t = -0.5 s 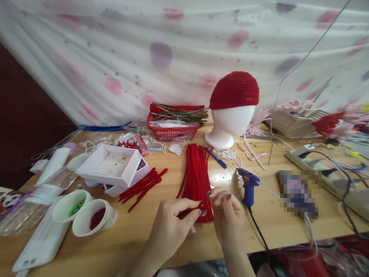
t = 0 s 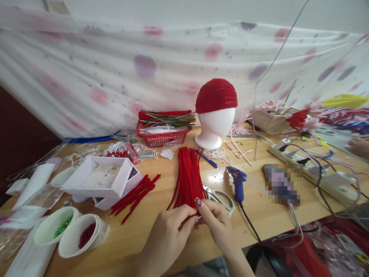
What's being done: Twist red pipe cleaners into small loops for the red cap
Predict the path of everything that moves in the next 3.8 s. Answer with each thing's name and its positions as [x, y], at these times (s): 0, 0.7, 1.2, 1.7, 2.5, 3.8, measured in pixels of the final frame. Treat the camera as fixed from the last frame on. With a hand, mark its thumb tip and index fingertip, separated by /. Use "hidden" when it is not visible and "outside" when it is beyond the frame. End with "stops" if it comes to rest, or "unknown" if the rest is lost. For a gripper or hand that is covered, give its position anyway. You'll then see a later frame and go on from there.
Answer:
red pipe cleaner: [189, 219] [190, 208] [190, 209] [187, 209] [141, 191] hidden
left hand: [192, 216]/[199, 218] [186, 210]/[195, 201] [185, 211]/[192, 208] [184, 211]/[190, 205] [142, 194]/[147, 185] [178, 195]/[179, 201]
right hand: [197, 199]/[201, 224] [195, 202]/[197, 218] [193, 199]/[201, 219] [190, 196]/[196, 215] [207, 187]/[203, 195] [191, 195]/[185, 199]

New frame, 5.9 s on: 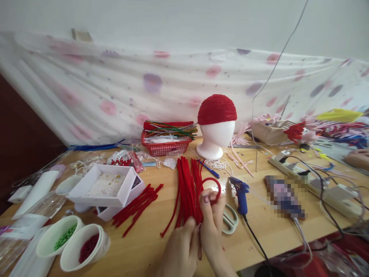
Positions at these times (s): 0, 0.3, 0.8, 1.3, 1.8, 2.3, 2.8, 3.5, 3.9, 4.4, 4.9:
red pipe cleaner: [212, 180] [229, 215] [225, 217] [222, 217] [220, 219] [214, 219] [204, 212] [191, 180] [193, 151] [197, 150] [190, 138]
left hand: [197, 225]/[201, 237] [199, 233]/[197, 254] [183, 232]/[191, 247] [186, 231]/[194, 241] [196, 231]/[195, 244] [188, 224]/[185, 242] [182, 230]/[180, 249] [167, 195]/[172, 210] [163, 163]/[167, 178] [185, 144]/[191, 146] [192, 132]/[191, 142]
right hand: [207, 198]/[201, 201] [191, 216]/[197, 238] [195, 208]/[201, 231] [194, 206]/[197, 229] [192, 206]/[196, 230] [193, 203]/[194, 219] [227, 194]/[227, 189] [214, 161]/[218, 156] [225, 132]/[229, 128] [206, 138]/[207, 135] [215, 122]/[192, 125]

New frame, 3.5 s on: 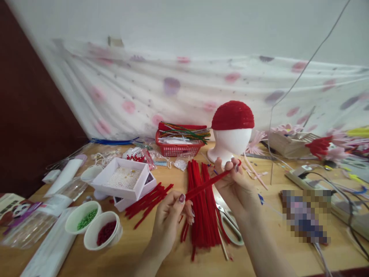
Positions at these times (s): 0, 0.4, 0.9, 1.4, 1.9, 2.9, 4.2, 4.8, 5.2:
red pipe cleaner: [208, 183] [214, 155] [216, 155] [210, 142] [209, 140] [213, 141] [202, 152] [206, 157] [212, 151]
left hand: [183, 195]/[186, 209] [183, 163]/[184, 178] [204, 148]/[209, 151] [213, 137]/[209, 146] [209, 138]/[203, 149] [212, 142]/[205, 151] [203, 149]/[207, 144] [208, 152]/[201, 162] [213, 154]/[205, 158]
right hand: [234, 167]/[236, 163] [250, 140]/[253, 136] [227, 144]/[227, 141] [237, 129]/[214, 130] [256, 131]/[210, 124] [273, 131]/[216, 125] [249, 134]/[201, 130] [254, 132]/[209, 135] [257, 129]/[214, 135]

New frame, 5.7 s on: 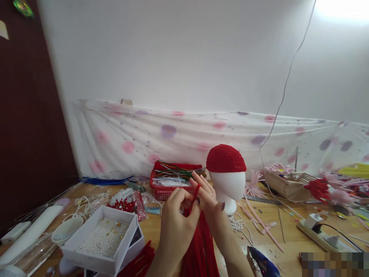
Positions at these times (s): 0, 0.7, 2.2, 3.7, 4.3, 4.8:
red pipe cleaner: [193, 201] [198, 197] [209, 216] [215, 211] [202, 197] [195, 193]
left hand: [197, 199]/[196, 208] [200, 203]/[194, 216] [218, 219]/[212, 215] [208, 214]/[217, 229] [202, 202]/[200, 216] [197, 201]/[195, 205]
right hand: [217, 202]/[192, 183] [228, 188]/[192, 187] [234, 186]/[204, 198] [246, 186]/[210, 190] [211, 205]/[198, 180] [223, 192]/[192, 180]

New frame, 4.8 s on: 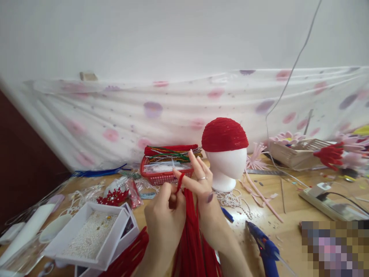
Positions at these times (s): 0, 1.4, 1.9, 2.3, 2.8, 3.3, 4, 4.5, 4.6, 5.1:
red pipe cleaner: [178, 187] [196, 241] [186, 206] [194, 215] [200, 224] [187, 199] [198, 229] [180, 199] [184, 209] [203, 227]
left hand: [185, 192]/[181, 198] [194, 236]/[207, 249] [185, 211]/[185, 227] [202, 221]/[211, 216] [208, 233]/[192, 237] [193, 203]/[191, 207] [209, 244]/[196, 244] [188, 203]/[186, 210] [196, 213]/[194, 216] [201, 239]/[202, 242]
right hand: [209, 190]/[173, 173] [238, 169]/[205, 206] [233, 211]/[178, 179] [246, 181]/[180, 190] [249, 171]/[191, 192] [235, 210]/[183, 172] [262, 181]/[182, 189] [201, 225]/[173, 173] [240, 207]/[173, 177] [274, 182]/[195, 186]

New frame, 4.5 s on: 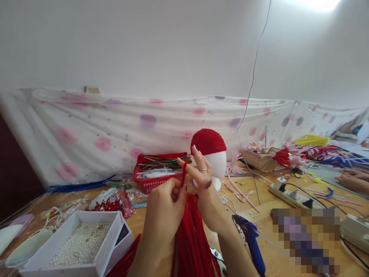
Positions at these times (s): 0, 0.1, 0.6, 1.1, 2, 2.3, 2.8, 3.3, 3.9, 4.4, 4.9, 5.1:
red pipe cleaner: [183, 179] [187, 184] [201, 191] [193, 176] [216, 197] [202, 185] [208, 186] [205, 190] [196, 180] [207, 191] [190, 177] [195, 182]
left hand: [188, 185]/[186, 194] [195, 188]/[193, 195] [201, 198]/[201, 210] [186, 183]/[190, 194] [211, 206]/[218, 225] [207, 199]/[195, 212] [212, 197]/[220, 216] [205, 199]/[209, 213] [199, 191]/[199, 193] [202, 200]/[214, 214] [182, 185]/[187, 195] [196, 190]/[201, 191]
right hand: [202, 179]/[177, 160] [223, 166]/[178, 161] [240, 156]/[196, 158] [222, 180]/[190, 157] [247, 154]/[228, 172] [264, 162]/[200, 162] [260, 159]/[203, 153] [245, 157]/[204, 151] [246, 172]/[205, 148] [253, 158]/[201, 150] [249, 205]/[197, 155] [264, 199]/[196, 158]

